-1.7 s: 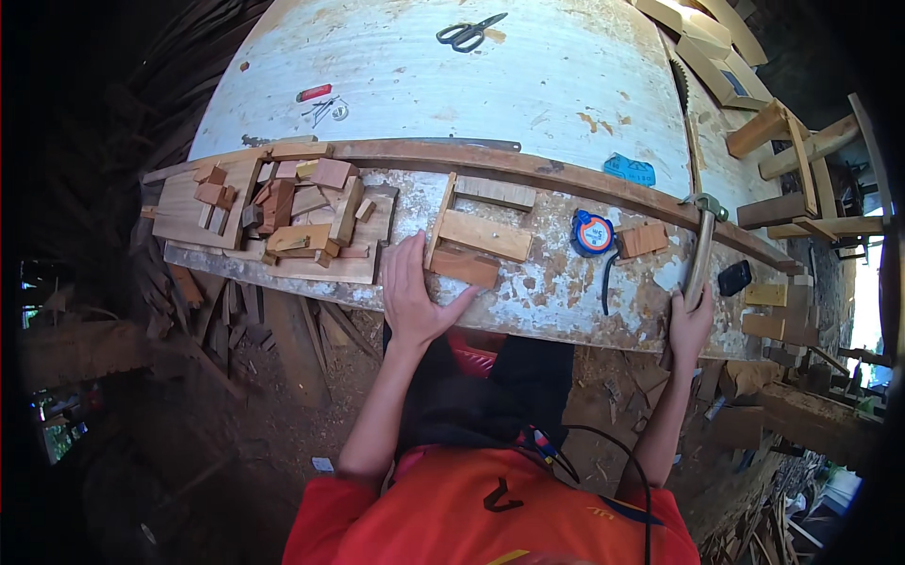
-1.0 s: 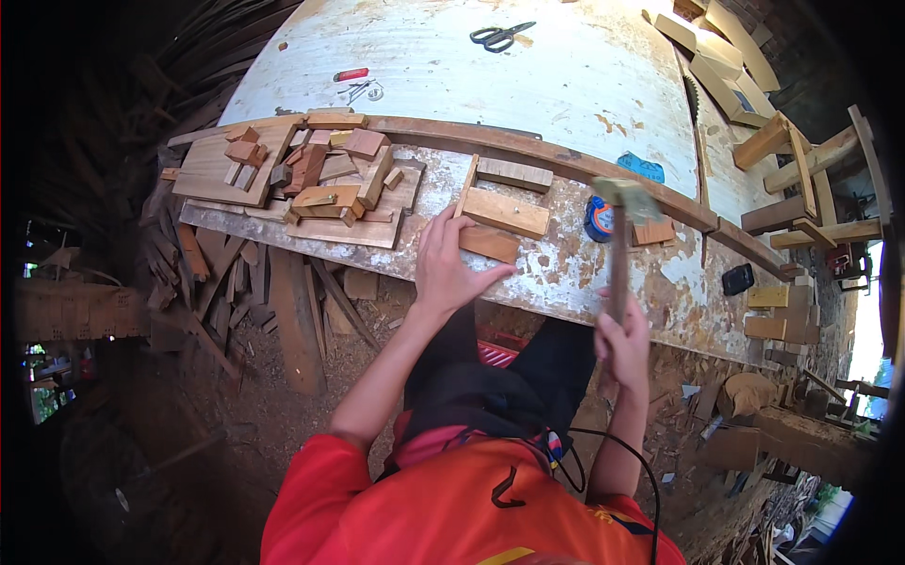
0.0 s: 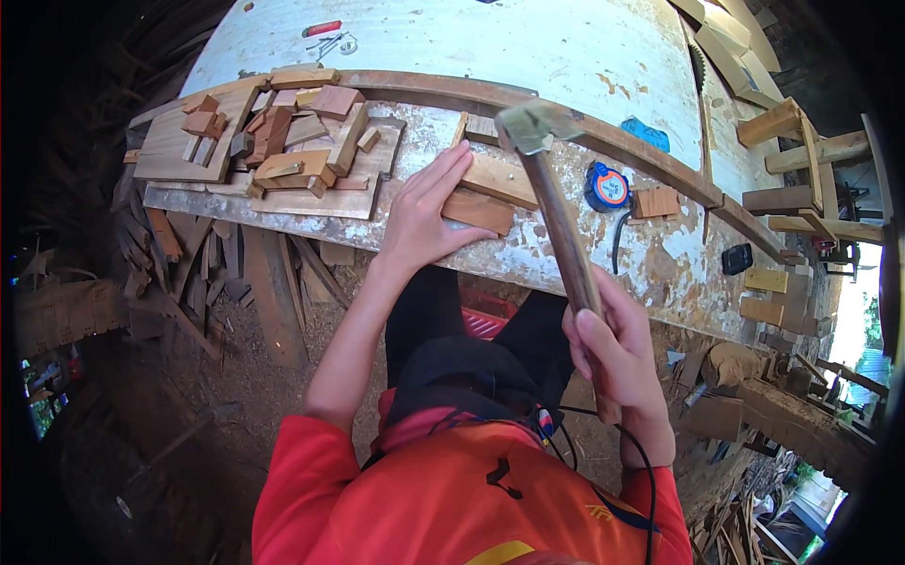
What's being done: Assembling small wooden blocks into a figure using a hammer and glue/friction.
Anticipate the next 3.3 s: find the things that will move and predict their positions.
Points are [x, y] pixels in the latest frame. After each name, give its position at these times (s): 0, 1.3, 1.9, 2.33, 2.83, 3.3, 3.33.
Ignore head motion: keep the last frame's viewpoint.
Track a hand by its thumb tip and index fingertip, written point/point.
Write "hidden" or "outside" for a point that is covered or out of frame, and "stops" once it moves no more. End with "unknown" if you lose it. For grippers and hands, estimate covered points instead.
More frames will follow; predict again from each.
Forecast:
claw hammer with wooden handle: [557, 219] [564, 233] [558, 235] [570, 239] [572, 229] [658, 184] [660, 184]
right hand: [573, 310]/[563, 258] [576, 314]/[567, 266] [566, 319]/[562, 269] [578, 307]/[568, 262] [582, 301]/[577, 261] [651, 226]/[672, 209] [654, 225]/[676, 207]

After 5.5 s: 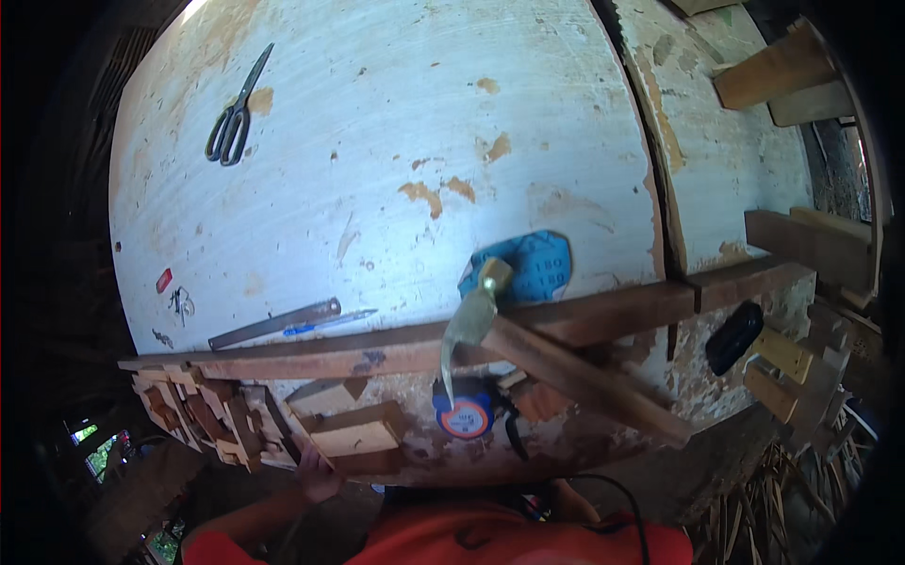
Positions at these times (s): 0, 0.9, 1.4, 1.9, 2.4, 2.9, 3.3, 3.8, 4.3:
claw hammer with wooden handle: [552, 364] [552, 364] [552, 364] [552, 364] [586, 379] [579, 353] [442, 455] [444, 523] [448, 530]
E-shaped assembly of three wooden blocks: [351, 429] [351, 429] [351, 429] [351, 429] [351, 429] [355, 428] [371, 418] [373, 416] [379, 415]
left hand: [339, 468]/[332, 452] [341, 472]/[334, 457] [343, 452]/[341, 439] [350, 444]/[349, 428] [362, 448]/[351, 427] [389, 454]/[309, 415] [407, 442]/[344, 404] stops

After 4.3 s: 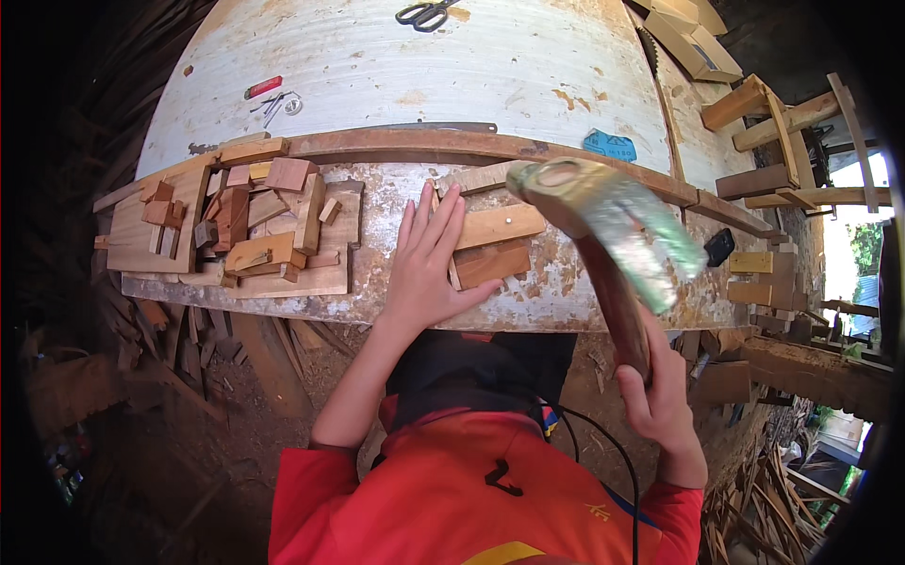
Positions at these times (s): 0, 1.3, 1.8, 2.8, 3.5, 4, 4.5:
claw hammer with wooden handle: [605, 275] [581, 274] [589, 274] [681, 265] stops
left hand: [493, 280]/[465, 198] [501, 285]/[442, 187] [497, 285]/[452, 193] [504, 289]/[504, 254] [337, 244]/[333, 222] [238, 263]/[236, 239] [317, 258]/[316, 233]
right hand: [613, 368]/[625, 304] [603, 354]/[606, 300] [585, 357]/[584, 319] [669, 316]/[689, 303] [670, 290]/[685, 275] stops

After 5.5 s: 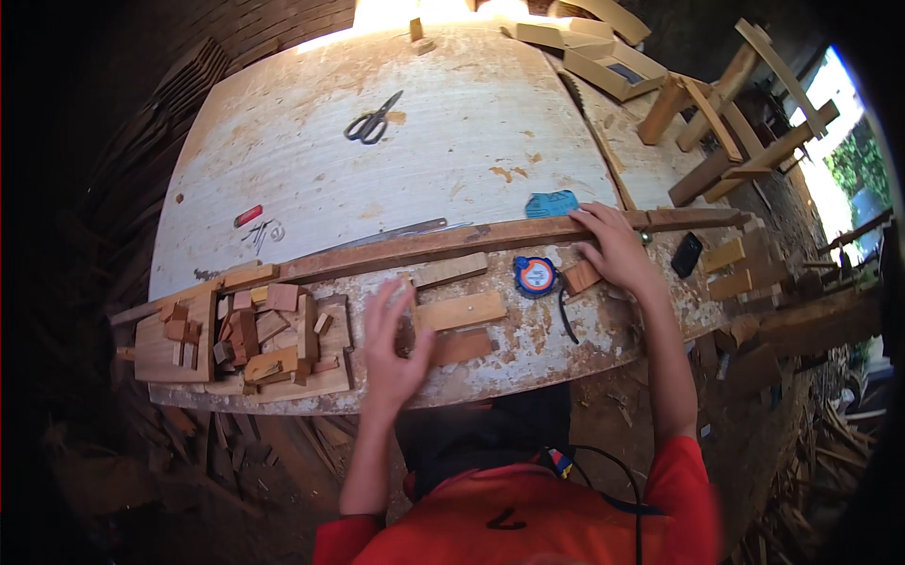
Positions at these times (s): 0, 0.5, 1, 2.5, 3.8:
E-shaped assembly of three wooden blocks: [455, 311] [455, 311] [455, 311] [451, 236] [473, 222]
blue sandpaper piece: [552, 205] [552, 205] [552, 205] [489, 220] [484, 228]
left hand: [428, 330]/[410, 290] [345, 272]/[342, 239] [366, 287]/[358, 250] [454, 286]/[433, 240] [468, 264]/[436, 189]
right hand: [584, 246]/[577, 212] [569, 242]/[565, 215] [571, 243]/[571, 221] [484, 271]/[484, 258] [458, 281]/[458, 241]

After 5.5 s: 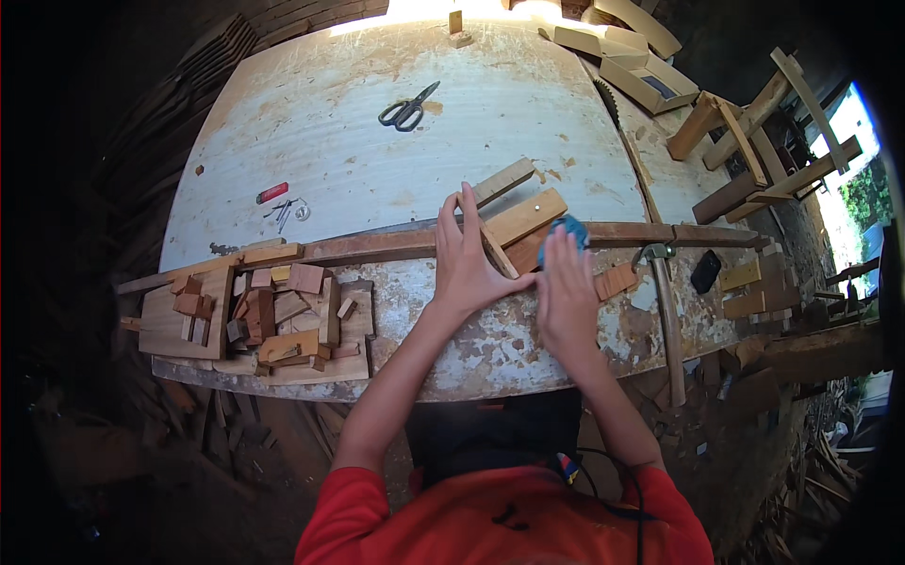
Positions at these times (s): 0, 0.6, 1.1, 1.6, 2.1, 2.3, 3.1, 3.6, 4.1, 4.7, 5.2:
E-shaped assembly of three wooden blocks: [516, 220] [515, 220] [516, 218] [516, 216] [517, 216] [515, 217] [518, 218] [520, 219] [509, 213] [452, 189] [452, 189]
blue sandpaper piece: [566, 236] [544, 241] [546, 239] [535, 242] [559, 231] [540, 238] [589, 256] stops
wooden block figure with square body: [768, 282] [768, 282] [768, 282] [768, 282] [768, 282] [768, 282] [768, 282] [772, 282] [789, 288] [542, 319] [481, 328]
left hand: [531, 275]/[462, 185] [526, 277]/[466, 183] [523, 276]/[467, 183] [523, 275]/[465, 181] [522, 271]/[467, 181] [519, 272]/[467, 183] [519, 273]/[466, 183] [523, 273]/[467, 185] [515, 262]/[448, 175] [463, 220]/[401, 174] [454, 415]/[412, 367]
right hand: [543, 280]/[552, 239] [525, 291]/[528, 250] [531, 284]/[542, 244] [518, 291]/[524, 251] [532, 282]/[539, 245] [528, 283]/[535, 246] [603, 275]/[625, 246] [776, 302]/[790, 307] [795, 325]/[804, 321] [576, 371]/[568, 359] [492, 389]/[479, 371]

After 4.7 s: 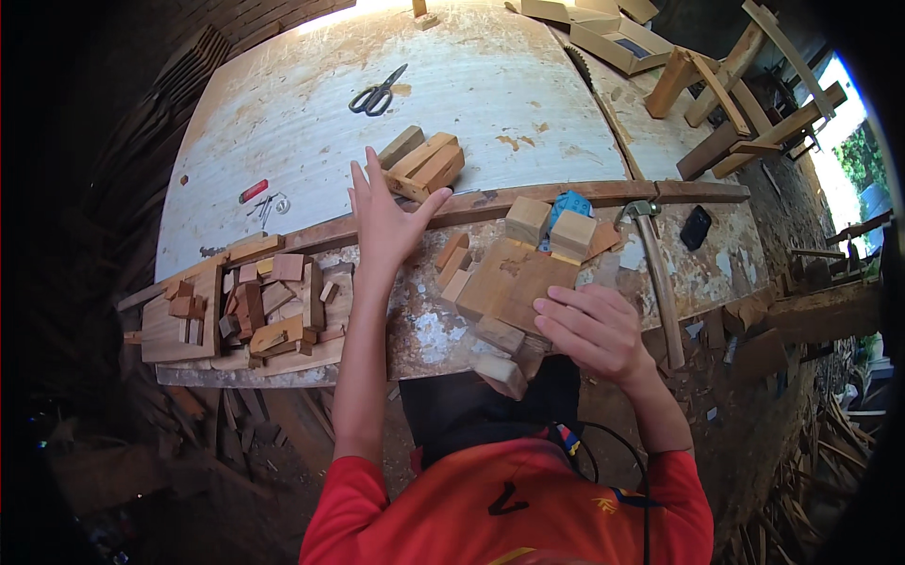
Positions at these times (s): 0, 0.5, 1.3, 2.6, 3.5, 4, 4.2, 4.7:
blue sandpaper piece: [570, 208] [570, 208] [570, 208] [457, 277] [434, 299] [427, 285] [444, 250] [447, 244]
wooden block figure with square body: [518, 282] [459, 297] [434, 293] [428, 295] [431, 289] [434, 287] [428, 296] [428, 295]
left hand: [433, 192]/[368, 155] [438, 388]/[394, 344] [403, 359]/[386, 336] [436, 353]/[393, 293] [430, 355]/[389, 312] [423, 341]/[394, 312] stops
right hand: [557, 333]/[545, 320] [476, 359]/[459, 341] [504, 352]/[481, 323] [474, 336]/[444, 296] [447, 350]/[423, 321] [439, 332]/[422, 303] [441, 314]/[424, 283] [443, 310]/[425, 284]

